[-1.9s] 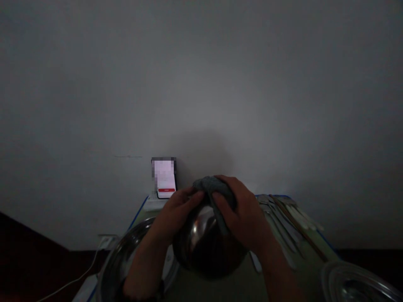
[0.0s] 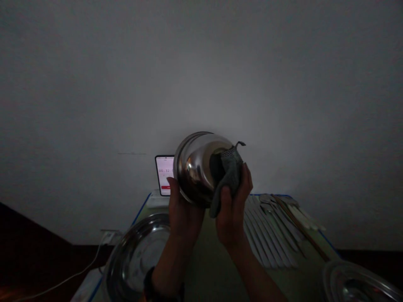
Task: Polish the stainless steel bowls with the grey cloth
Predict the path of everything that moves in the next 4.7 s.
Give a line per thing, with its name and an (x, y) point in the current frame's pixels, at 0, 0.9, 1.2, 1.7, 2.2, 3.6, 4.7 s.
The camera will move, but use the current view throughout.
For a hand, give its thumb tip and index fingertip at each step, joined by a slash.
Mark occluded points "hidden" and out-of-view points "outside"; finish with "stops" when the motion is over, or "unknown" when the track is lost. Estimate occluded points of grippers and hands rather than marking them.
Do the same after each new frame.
small stainless steel bowl: (205, 169) (212, 178) (207, 171) (216, 182) (219, 196) (208, 209) (231, 189)
grey cloth: (228, 174) (209, 181) (212, 182) (246, 170) (219, 181) (223, 180) (263, 202)
left hand: (173, 173)/(193, 163) (194, 179)/(199, 176) (175, 174)/(192, 167) (187, 171)/(201, 174) (203, 179)/(206, 185) (197, 179)/(202, 190) (196, 192)/(200, 215)
right hand: (227, 189)/(245, 166) (198, 201)/(198, 177) (201, 202)/(206, 182) (249, 174)/(244, 167) (210, 194)/(211, 174) (227, 183)/(223, 174) (269, 167)/(251, 164)

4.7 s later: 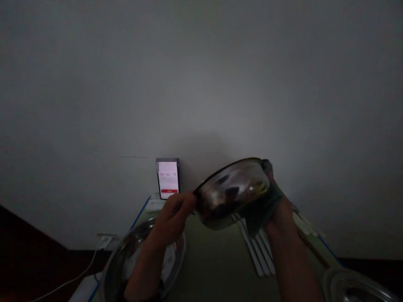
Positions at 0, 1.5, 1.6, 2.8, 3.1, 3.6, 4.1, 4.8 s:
small stainless steel bowl: (231, 193) (216, 207) (213, 209) (220, 217) (224, 201) (211, 201) (221, 199) (219, 201)
grey cloth: (263, 206) (227, 188) (220, 190) (245, 217) (258, 202) (226, 180) (243, 182) (238, 183)
left hand: (198, 195)/(201, 217) (202, 190)/(204, 206) (196, 192)/(203, 193) unknown
right hand: (268, 172)/(251, 169) (229, 190)/(230, 178) (219, 193)/(220, 180) (245, 186)/(241, 193) (258, 173)/(255, 172) (230, 193)/(226, 173) (253, 185)/(245, 168) (244, 184)/(235, 170)

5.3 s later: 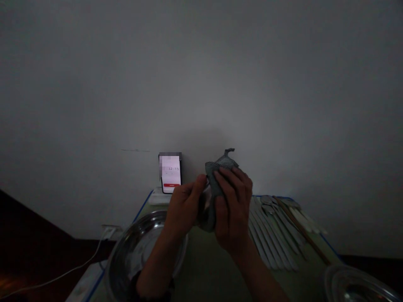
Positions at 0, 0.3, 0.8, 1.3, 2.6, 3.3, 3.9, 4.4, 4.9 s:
small stainless steel bowl: (214, 200) (221, 198) (208, 205) (226, 201) (219, 196) (220, 193) (223, 187) (217, 178) (208, 174)
grey cloth: (220, 180) (244, 180) (219, 186) (254, 195) (233, 182) (221, 180) (247, 182) (212, 177) (236, 176)
left hand: (207, 176)/(203, 202) (204, 177)/(200, 205) (207, 178)/(200, 205) (214, 197)/(209, 214) (210, 181)/(209, 201) (210, 177)/(214, 193) (199, 176)/(201, 196) (189, 169)/(200, 174) (177, 171)/(191, 162)
right hand: (222, 197)/(217, 174) (249, 179)/(242, 165) (220, 191)/(219, 170) (242, 178)/(242, 184) (237, 184)/(244, 165) (220, 193)/(217, 173) (257, 176)/(246, 165) (202, 202)/(200, 183) (239, 189)/(248, 168)

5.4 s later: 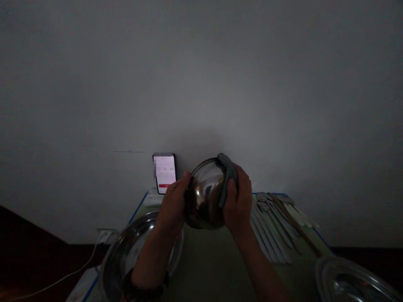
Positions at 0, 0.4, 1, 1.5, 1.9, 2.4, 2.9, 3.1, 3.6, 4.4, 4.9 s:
small stainless steel bowl: (208, 194) (205, 180) (205, 177) (201, 177) (204, 176) (204, 217) (208, 185) (200, 175) (210, 169) (210, 189) (207, 188)
grey cloth: (227, 174) (203, 182) (213, 174) (218, 174) (234, 171) (213, 187) (239, 168) (228, 174) (215, 174) (216, 174) (234, 170)
left hand: (193, 170)/(198, 186) (178, 169)/(189, 172) (185, 171)/(197, 180) (172, 172)/(188, 168) (173, 170)/(187, 166) (208, 186)/(209, 201) (179, 169)/(188, 177) (169, 172)/(180, 163) (189, 174)/(201, 166) (205, 176)/(209, 180) (184, 171)/(190, 176)
right hand: (233, 181)/(234, 164) (194, 203)/(192, 178) (208, 195)/(221, 168) (218, 188)/(229, 166) (237, 178)/(242, 163) (212, 189)/(212, 177) (244, 174)/(237, 165) (229, 185)/(238, 165) (204, 191)/(216, 166) (217, 178)/(217, 163) (238, 171)/(233, 166)

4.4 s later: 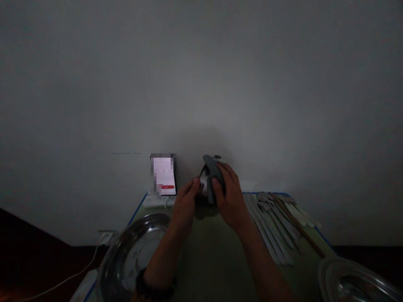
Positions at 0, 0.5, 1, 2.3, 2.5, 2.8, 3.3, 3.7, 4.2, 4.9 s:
small stainless steel bowl: (208, 190) (205, 189) (219, 169) (207, 182) (211, 193) (211, 217) (211, 223) (205, 194) (214, 205) (214, 224)
grey cloth: (214, 175) (232, 171) (226, 192) (245, 187) (252, 164) (219, 187) (226, 191) (222, 195) (232, 186) (229, 189)
left hand: (202, 177)/(207, 182) (180, 173)/(187, 178) (202, 188)/(209, 179) (193, 183)/(187, 169) (196, 185)/(195, 172) (208, 191)/(212, 175) (205, 197)/(212, 179) (194, 181)/(192, 162) (206, 191)/(208, 168) (206, 204)/(213, 186)
right hand: (215, 180)/(215, 164) (237, 172)/(232, 166) (229, 183)/(225, 166) (236, 176)/(236, 169) (249, 169)/(251, 161) (227, 183)/(222, 168) (224, 185)/(224, 178) (220, 186)/(226, 179) (230, 177)/(236, 175) (231, 188)/(228, 183)

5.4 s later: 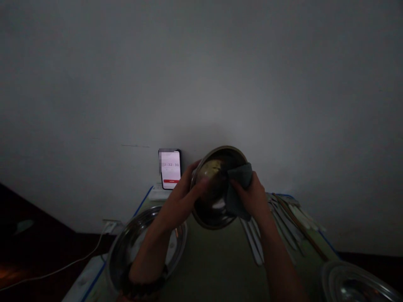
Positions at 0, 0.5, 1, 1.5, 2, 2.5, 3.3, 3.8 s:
small stainless steel bowl: (219, 187) (224, 211) (222, 179) (221, 215) (220, 189) (216, 206) (214, 187) (215, 195)
left hand: (208, 179)/(207, 162) (214, 195)/(218, 179) (209, 178)/(201, 156) (210, 197)/(214, 184) (204, 190)/(203, 170) (194, 194)/(204, 177) (204, 203)/(199, 164) (195, 199)/(202, 173)
right hand: (234, 179)/(241, 177) (236, 179)/(241, 175) (231, 177)/(243, 176) (236, 183)/(236, 176) (236, 174)/(238, 174) (231, 181)/(233, 177) stops

